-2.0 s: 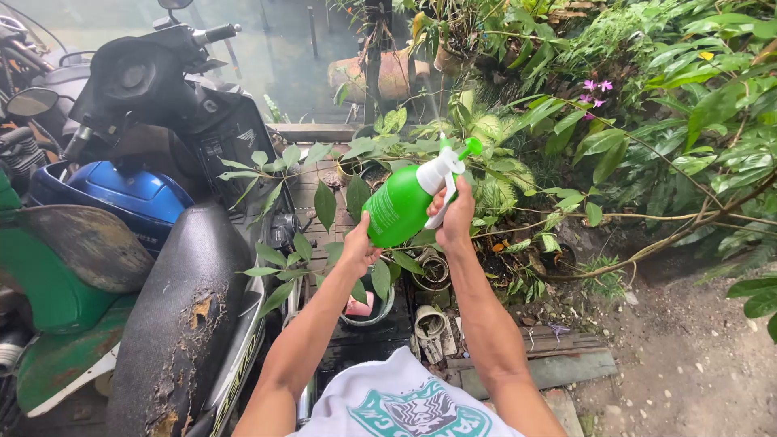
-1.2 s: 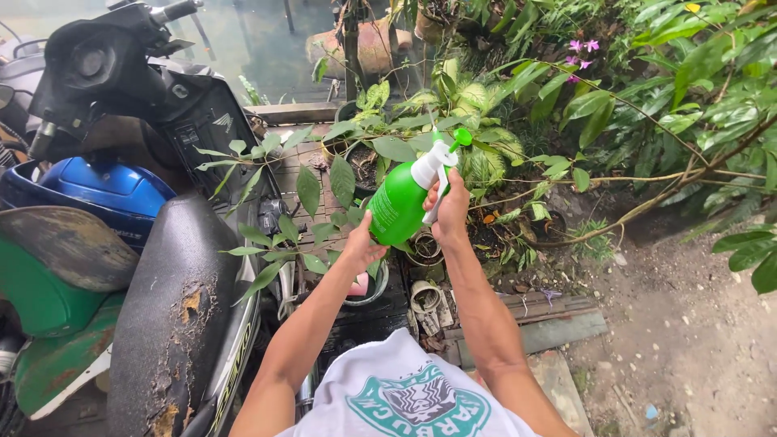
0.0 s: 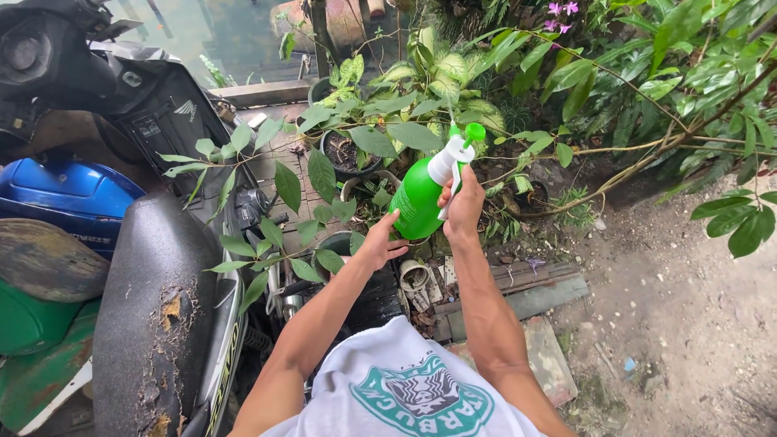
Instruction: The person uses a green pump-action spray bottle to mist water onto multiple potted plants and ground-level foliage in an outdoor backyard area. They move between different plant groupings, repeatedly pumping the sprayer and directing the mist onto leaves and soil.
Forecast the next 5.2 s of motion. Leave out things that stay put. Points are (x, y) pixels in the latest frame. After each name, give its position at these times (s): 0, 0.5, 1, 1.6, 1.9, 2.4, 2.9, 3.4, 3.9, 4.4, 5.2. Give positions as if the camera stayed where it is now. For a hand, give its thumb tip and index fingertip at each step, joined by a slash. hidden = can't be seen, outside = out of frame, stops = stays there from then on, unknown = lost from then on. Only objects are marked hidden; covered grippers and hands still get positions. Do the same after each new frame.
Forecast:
green pump spray bottle: (425, 192) (423, 193) (385, 263) (399, 248) (402, 255) (399, 254) (418, 261) (463, 327) outside outside outside
left hand: (398, 210)/(391, 213) (400, 214)/(392, 219) (392, 204)/(378, 224) (400, 182)/(394, 204) (410, 192)/(402, 217) (409, 190)/(404, 209) (386, 187)/(378, 210) (477, 233)/(451, 245) outside outside outside
right hand: (467, 167)/(448, 185) (468, 164)/(444, 188) (381, 255)/(390, 252) (395, 248)/(412, 250) (395, 246)/(409, 247) (392, 242)/(409, 249) (396, 252)/(416, 256) (452, 325)/(470, 331) outside outside outside

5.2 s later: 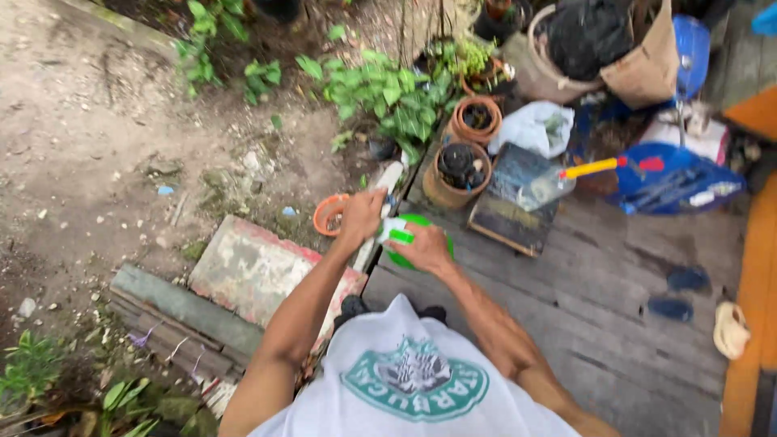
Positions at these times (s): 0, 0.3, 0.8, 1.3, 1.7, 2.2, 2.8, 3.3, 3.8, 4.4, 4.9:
green pump spray bottle: (412, 239) (412, 238) (445, 234) (536, 211) (666, 79) outside outside outside outside outside (581, 95)
left hand: (383, 189)/(376, 212) (409, 157)/(392, 182) (435, 174)/(419, 198) (506, 142)/(496, 153) (451, 177)/(449, 192) (571, 22)/(558, 27) outside outside outside outside (550, 94)/(541, 114)
right hand: (389, 240)/(405, 238) (408, 239)/(426, 243) (431, 233)/(450, 238) (565, 179)/(552, 198) (729, 19)/(710, 24) outside outside outside outside outside (640, 43)/(628, 58)

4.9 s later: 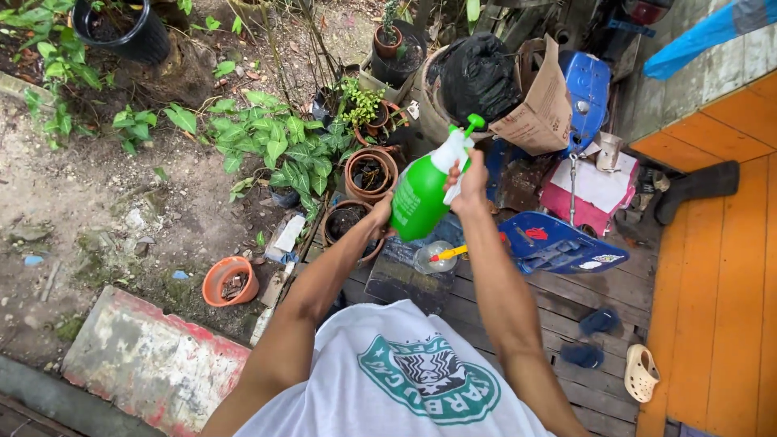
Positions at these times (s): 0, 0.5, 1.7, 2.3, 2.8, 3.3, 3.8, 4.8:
green pump spray bottle: (425, 191) (421, 211) (397, 257) (394, 264) (403, 268) (399, 285) (376, 329) (399, 359)
left hand: (398, 183)/(400, 197) (343, 212)/(341, 212) (333, 247)/(331, 257) (331, 253)/(331, 263) (344, 256)/(343, 265) (337, 275)/(338, 281) (297, 327)/(298, 331) (324, 356)/(325, 368)
right hand: (467, 147)/(457, 162) (445, 175)/(436, 189) (407, 230)/(400, 244) (405, 236)/(398, 249) (410, 239)/(404, 252) (403, 255)/(399, 269) (392, 297)/(385, 310) (412, 329)/(405, 342)

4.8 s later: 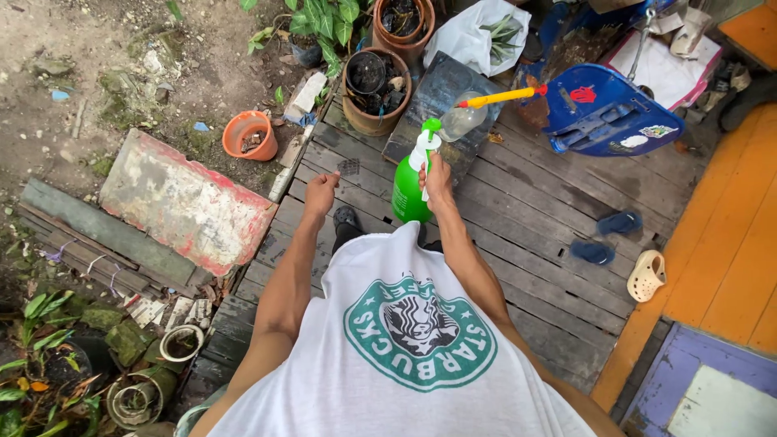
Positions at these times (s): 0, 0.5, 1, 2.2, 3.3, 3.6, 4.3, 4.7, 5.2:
green pump spray bottle: (414, 183) (434, 187) (437, 191) (431, 207) (438, 219) (426, 211) (383, 182) (302, 190) (231, 165)
left hand: (338, 174)/(339, 188) (360, 180)/(359, 191) (371, 178)/(368, 191) (371, 185)/(368, 194) (383, 194)/(379, 200) (426, 164)/(416, 173) (300, 182)/(303, 210) (215, 146)/(216, 182) (168, 139)/(182, 164)
right hand: (432, 153)/(422, 167) (446, 156)/(437, 171) (446, 161)/(439, 177) (432, 175)/(428, 189) (433, 187)/(432, 204) (408, 203)/(423, 209) (346, 212)/(362, 197) (295, 193)/(309, 179) (226, 181)/(243, 164)

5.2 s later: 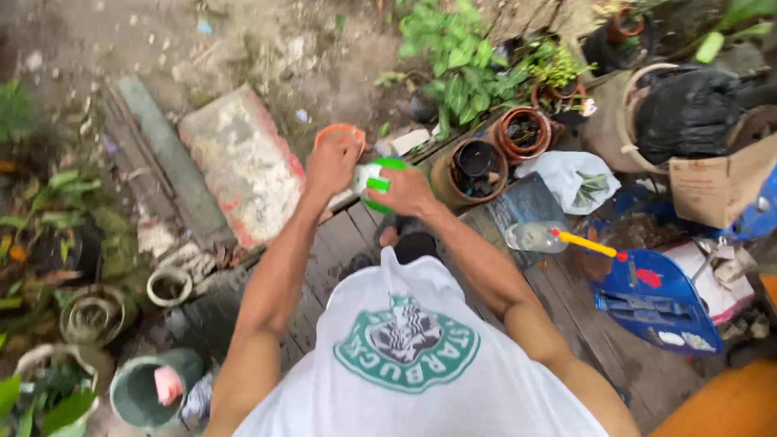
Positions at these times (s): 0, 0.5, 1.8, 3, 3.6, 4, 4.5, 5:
green pump spray bottle: (382, 183) (353, 108) (232, 133) (190, 165) (80, 148) (73, 166) (58, 220) (59, 249)
left hand: (360, 142)/(352, 164) (302, 65)/(305, 93) (112, 93)/(146, 123) (91, 153)/(126, 182) (166, 269)/(185, 265) (165, 282)/(179, 276) outside outside
right hand: (366, 191)/(383, 184) (335, 116)/(349, 110) (234, 130)/(248, 117) (170, 165)/(195, 154) (57, 103)/(87, 125) (36, 115)/(65, 138) (25, 166)/(70, 191) (27, 205)/(74, 223)

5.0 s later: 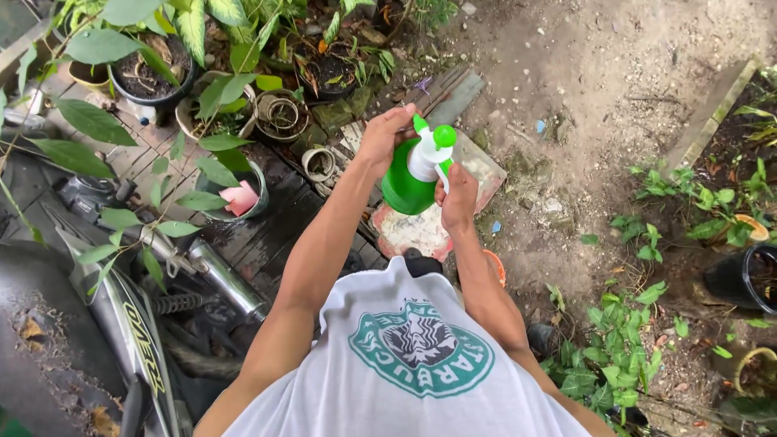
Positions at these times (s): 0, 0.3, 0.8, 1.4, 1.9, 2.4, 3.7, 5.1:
green pump spray bottle: (414, 174) (411, 166) (418, 152) (426, 123) (420, 125) (408, 125) (384, 114) (404, 124)
left hand: (412, 107)/(416, 110) (397, 92)/(409, 101) (415, 83)/(420, 84) (355, 127)/(359, 124) (349, 137)/(352, 135) (365, 146)/(366, 140) (371, 22)/(376, 35) (408, 41)/(409, 48)
right hand: (456, 160)/(440, 181) (451, 149)/(438, 170) (453, 135)/(439, 156) (464, 102)/(448, 122) (455, 107)/(441, 126) (447, 108)/(434, 126) (426, 94)/(412, 116) (444, 109)/(429, 130)

